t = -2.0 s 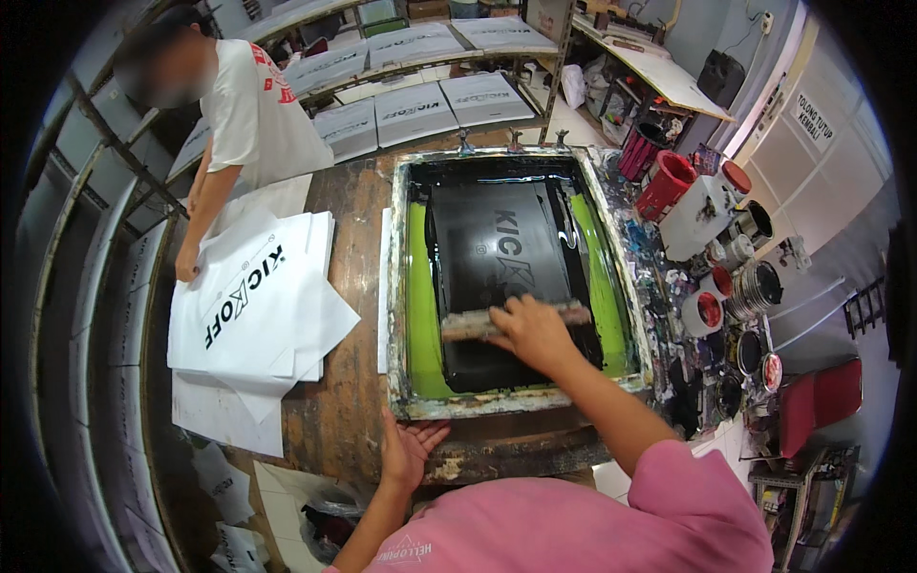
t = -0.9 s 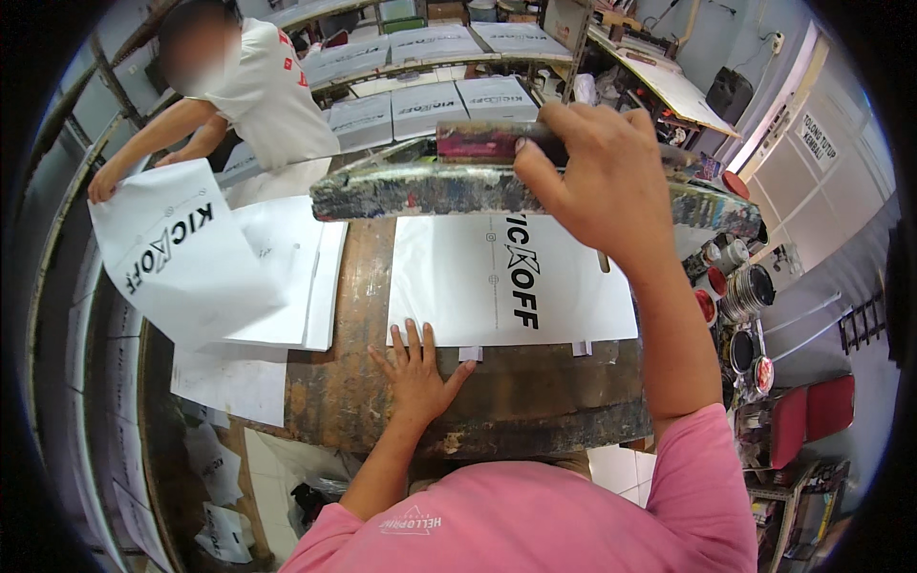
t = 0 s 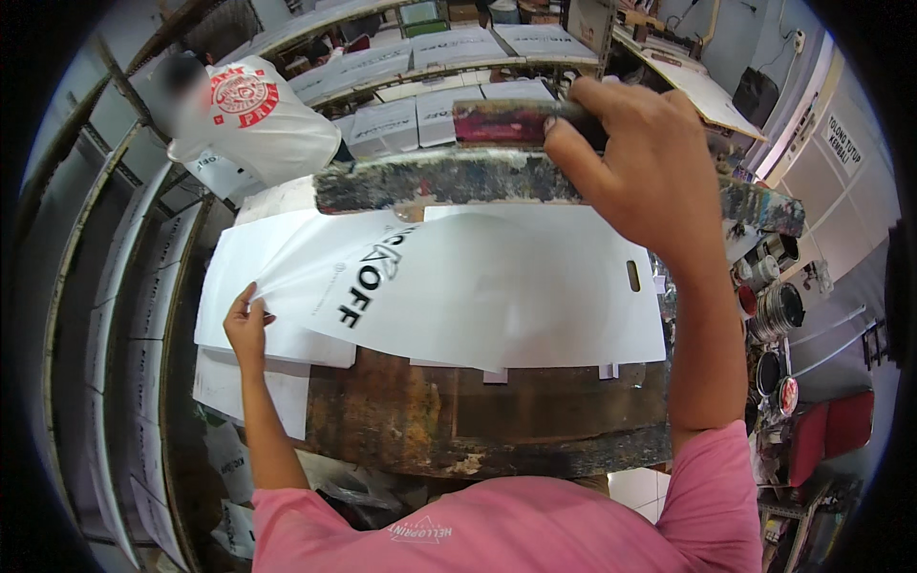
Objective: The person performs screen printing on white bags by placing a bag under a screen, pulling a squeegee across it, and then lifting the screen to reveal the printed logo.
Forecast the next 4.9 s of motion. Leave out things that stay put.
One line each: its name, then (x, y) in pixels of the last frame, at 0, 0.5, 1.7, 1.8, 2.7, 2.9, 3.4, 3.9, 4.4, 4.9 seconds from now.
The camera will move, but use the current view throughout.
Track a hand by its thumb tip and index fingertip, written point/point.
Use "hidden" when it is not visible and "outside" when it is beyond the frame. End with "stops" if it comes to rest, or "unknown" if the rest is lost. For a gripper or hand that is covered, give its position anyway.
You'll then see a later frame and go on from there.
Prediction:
wooden squeegee: (573, 126) (574, 236) (532, 226) (543, 279) (601, 179) (595, 150) (571, 109) (601, 139) (567, 327) (531, 185)
screen printing frame: (552, 179) (561, 221) (539, 278) (544, 279) (572, 213) (563, 200) (544, 175) (565, 183) (548, 269) (533, 279)
white plastic bag: (380, 286) (308, 280) (308, 280) (308, 280) (308, 280) (308, 280) (308, 280) (308, 280) hidden hidden
white plastic bag: (559, 289) (559, 289) (559, 289) (559, 289) (559, 289) (559, 289) (531, 270) (339, 293) (314, 287) (314, 287)
left hand: (259, 301)/(254, 283) (389, 359)/(394, 293) (399, 403)/(439, 398) (402, 402)/(443, 393) (496, 389)/(453, 346) (500, 386)/(453, 345) (421, 309)/(411, 283) (240, 314)/(223, 288) (373, 389)/(424, 350) (399, 401)/(438, 400)
right hand: (560, 127)/(593, 127) (553, 256)/(582, 169) (505, 237)/(524, 228) (513, 287)/(530, 276) (553, 178)/(592, 172) (550, 144)/(590, 144) (545, 93)/(587, 98) (555, 132)/(597, 131) (563, 333)/(560, 297) (516, 195)/(514, 181)

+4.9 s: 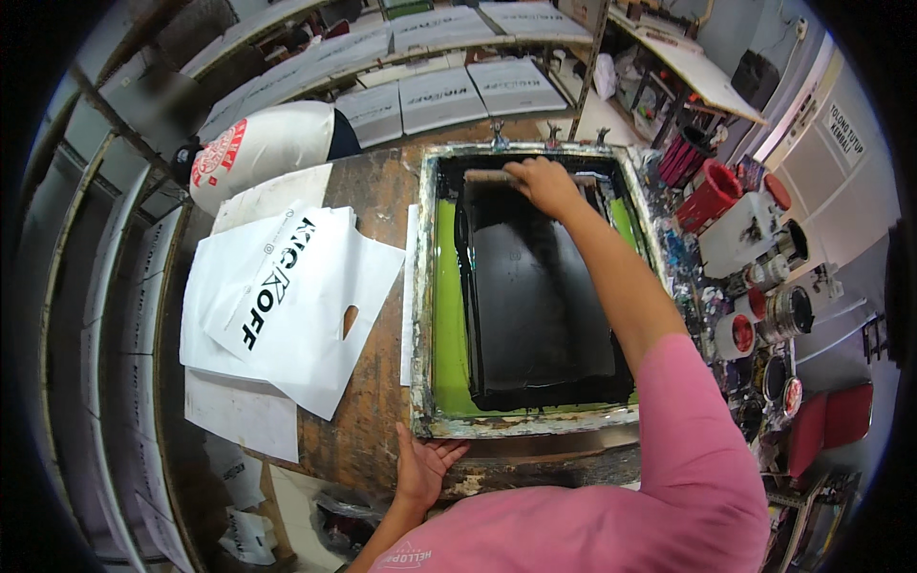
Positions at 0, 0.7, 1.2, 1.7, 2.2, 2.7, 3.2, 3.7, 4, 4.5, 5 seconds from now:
wooden squeegee: (527, 178) (554, 389) (577, 373) (621, 159) (596, 100) (618, 131) (591, 149) (602, 143) (607, 219) (549, 402) (532, 234)
screen printing frame: (533, 286) (544, 294) (562, 311) (586, 221) (553, 169) (573, 200) (549, 218) (563, 210) (572, 259) (547, 293) (536, 292)
white plastic bag: (554, 406) (554, 406) (554, 406) (554, 406) (532, 313) (467, 320) (308, 298) (303, 284) (284, 297) stops
left hand: (394, 422)/(435, 414) (396, 418)/(436, 403) (355, 434)/(416, 398) (492, 397)/(445, 353) (490, 382)/(449, 346) (350, 326)/(334, 304) (220, 323)/(214, 309) (206, 319)/(186, 314) (366, 415)/(376, 314) (383, 417)/(439, 410) (391, 428)/(427, 428)
right hand: (511, 189)/(509, 173) (529, 402)/(537, 376) (540, 388)/(564, 362) (567, 167)/(617, 161) (576, 97)/(608, 84) (585, 134)/(625, 126) (583, 159)/(617, 140) (587, 147)/(614, 105) (571, 242)/(611, 144) (524, 422)/(532, 392) (505, 251)/(517, 232)

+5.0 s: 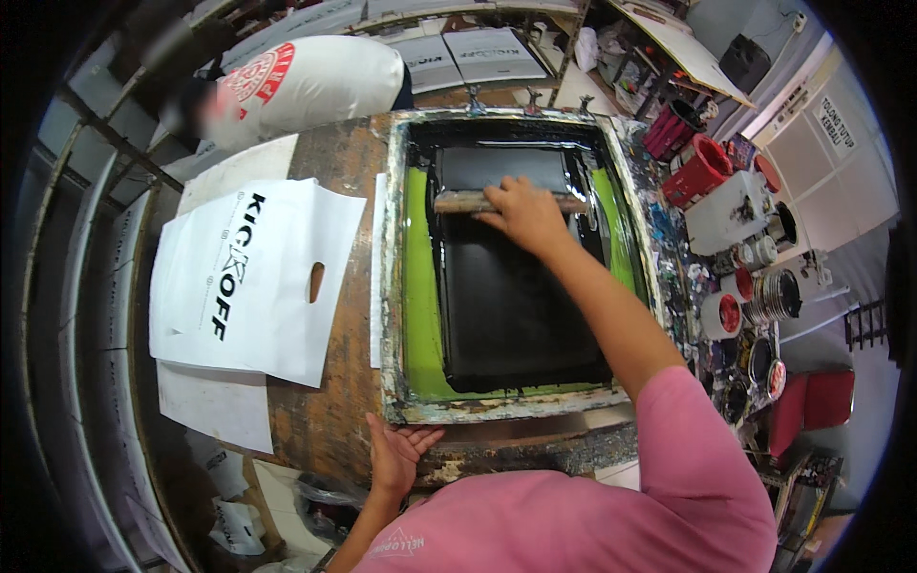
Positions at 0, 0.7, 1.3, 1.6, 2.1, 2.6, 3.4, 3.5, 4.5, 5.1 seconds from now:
wooden squeegee: (510, 203) (543, 368) (619, 278) (666, 191) (650, 78) (634, 116) (585, 306) (579, 321) (502, 222) (536, 364)
screen printing frame: (513, 265) (531, 257) (597, 277) (628, 238) (580, 164) (545, 185) (514, 281) (518, 274) (515, 265) (530, 268)
white plastic bag: (508, 303) (508, 303) (508, 303) (508, 303) (517, 272) (409, 304) (264, 291) stops
left hand: (364, 413)/(401, 409) (364, 399)/(405, 380) (450, 382)/(406, 331) (472, 389)/(420, 345) (467, 294)/(459, 270) (264, 339)/(246, 311) (327, 425)/(396, 350) (314, 418)/(399, 358) (349, 408)/(419, 399) (356, 397)/(421, 385)
right hand: (480, 221)/(494, 201) (513, 386)/(526, 359) (554, 297)/(598, 272) (590, 190)/(636, 167) (619, 73)/(659, 83) (617, 120)/(645, 93) (557, 328)/(571, 260) (553, 344)/(559, 282) (474, 238)/(484, 215) (504, 379)/(524, 355)

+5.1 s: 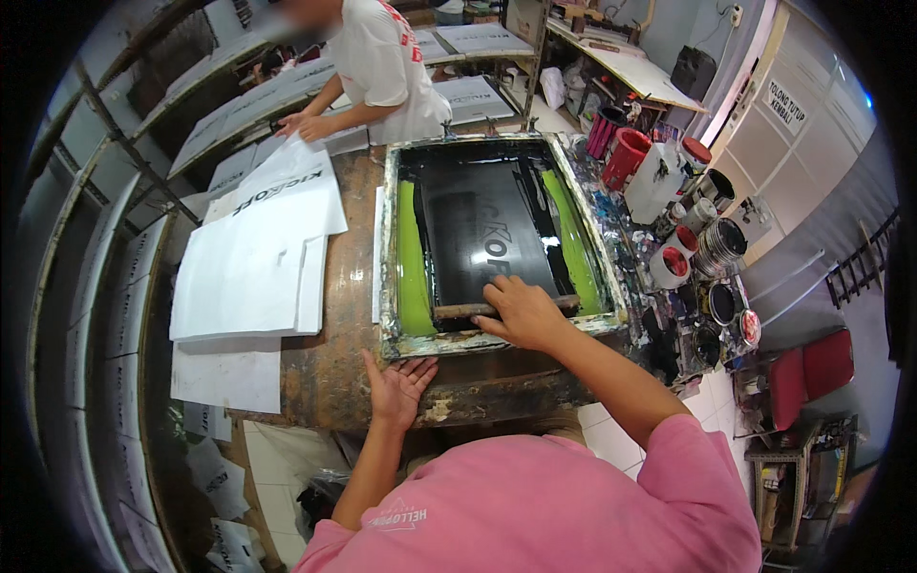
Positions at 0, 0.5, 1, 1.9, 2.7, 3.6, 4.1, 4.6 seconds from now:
wooden squeegee: (504, 309) (506, 173) (492, 103) (490, 91) (507, 316) (472, 185) (509, 314) (512, 158)
screen printing frame: (494, 241) (495, 187) (477, 141) (475, 129) (492, 237) (486, 244) (497, 234) (498, 173)
white plastic bag: (472, 290) (472, 290) (481, 251) (322, 275) (274, 263) stops
left hand: (359, 349)/(414, 348) (420, 308)/(400, 261) (459, 328)/(413, 300) (232, 303)/(220, 285) (357, 345)/(412, 346) (372, 360)/(402, 359) (377, 352)/(410, 349) (440, 317)/(395, 281)
right hand: (480, 322)/(495, 303) (462, 184)/(495, 166) (452, 106)/(493, 102) (459, 91)/(492, 88) (486, 333)/(496, 313) (448, 195)/(463, 185) (484, 330)/(498, 313) (469, 164)/(501, 156)

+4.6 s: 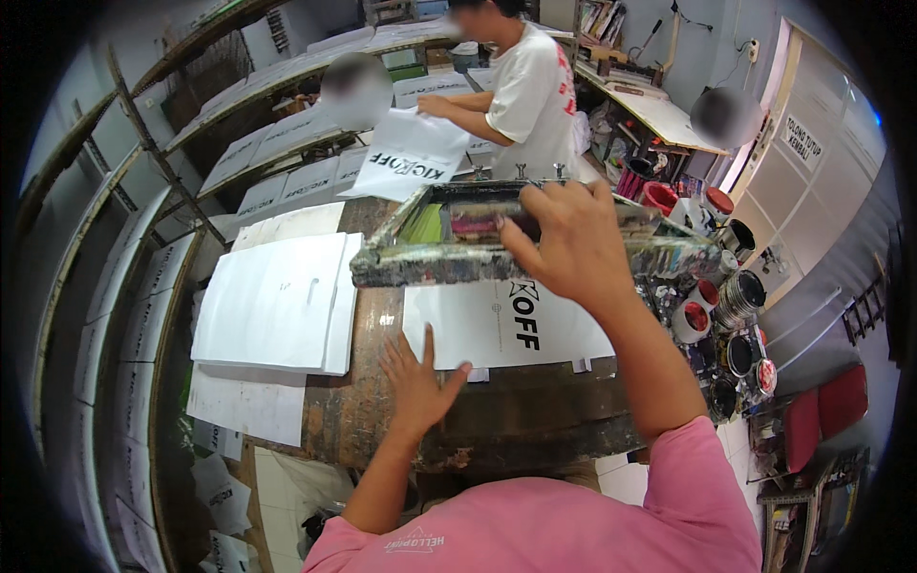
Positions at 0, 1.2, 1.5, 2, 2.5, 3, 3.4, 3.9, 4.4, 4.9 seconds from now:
wooden squeegee: (547, 222) (542, 141) (543, 150) (543, 264) (514, 248) (506, 241) (529, 349) (540, 363) (546, 219) (544, 148)
screen printing frame: (533, 236) (525, 177) (526, 181) (525, 244) (509, 296) (509, 302) (522, 294) (529, 289) (530, 235) (528, 186)
white plastic bag: (504, 324) (435, 313) (335, 326) (303, 314) stops
white plastic bag: hidden (510, 320) (510, 320) (510, 320) (510, 320) (510, 320) (510, 320) (510, 320) (510, 320) (519, 270)
left hand: (466, 367)/(423, 329) (319, 333)/(305, 309) (233, 336)/(223, 309) (361, 350)/(395, 311) (393, 402)/(418, 409) (386, 409)/(415, 420) (389, 402)/(423, 404) (388, 392)/(424, 388) (472, 384)/(436, 348) (471, 356)/(440, 330)
right hand: (506, 227)/(537, 219) (506, 136)/(538, 140) (502, 146)/(534, 147) (507, 275)/(526, 225) (503, 257)/(497, 239) (481, 251)/(493, 240) (508, 368)/(509, 342) (511, 381)/(527, 364) (505, 217)/(536, 207) (502, 144)/(534, 147)

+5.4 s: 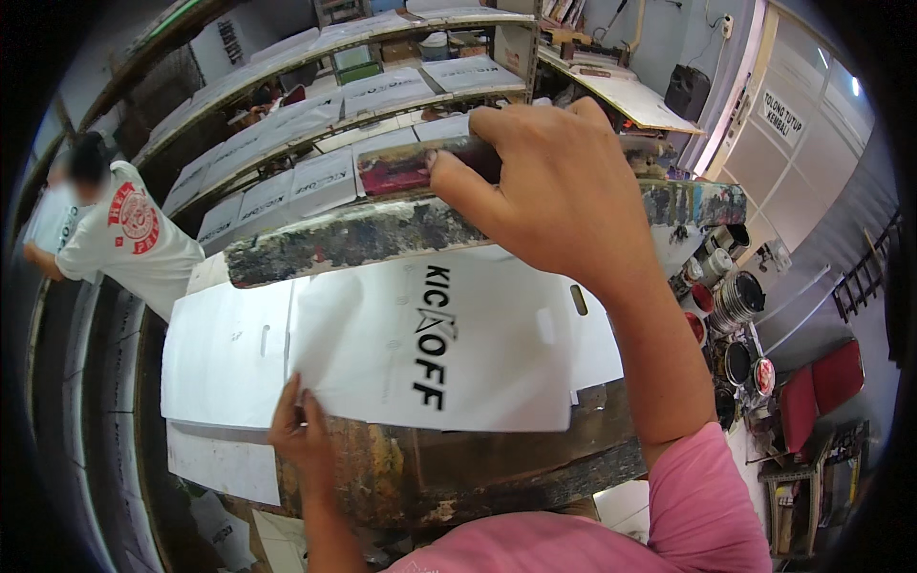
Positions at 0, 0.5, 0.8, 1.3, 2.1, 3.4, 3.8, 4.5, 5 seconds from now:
wooden squeegee: (502, 160) (511, 203) (508, 214) (518, 416) (471, 250) (525, 190) (504, 137) (493, 162) (517, 250)
screen printing frame: (480, 222) (492, 251) (486, 261) (480, 327) (484, 327) (508, 238) (484, 193) (460, 226) (497, 287)
white plastic bag: (430, 344) (278, 376) (263, 394) (263, 394) (263, 394) (263, 394) hidden hidden hidden
white plastic bag: (595, 337) (595, 337) (595, 337) (595, 337) (595, 337) (595, 337) (488, 324) (324, 390) (253, 434)
left hand: (307, 394)/(294, 373) (196, 411)/(183, 388) (218, 385)/(185, 361) (366, 453)/(406, 445) (367, 470)/(402, 468) (448, 430)/(397, 398) (422, 384)/(388, 359) (222, 428)/(194, 404) (333, 431)/(331, 376)
right hand: (446, 164)/(499, 162) (446, 212)/(499, 206) (441, 228)/(487, 200) (496, 435)/(508, 415) (444, 264)/(457, 249) (444, 205)/(498, 192) (424, 133)/(490, 129) (445, 165)/(502, 162) (438, 257)/(481, 186)

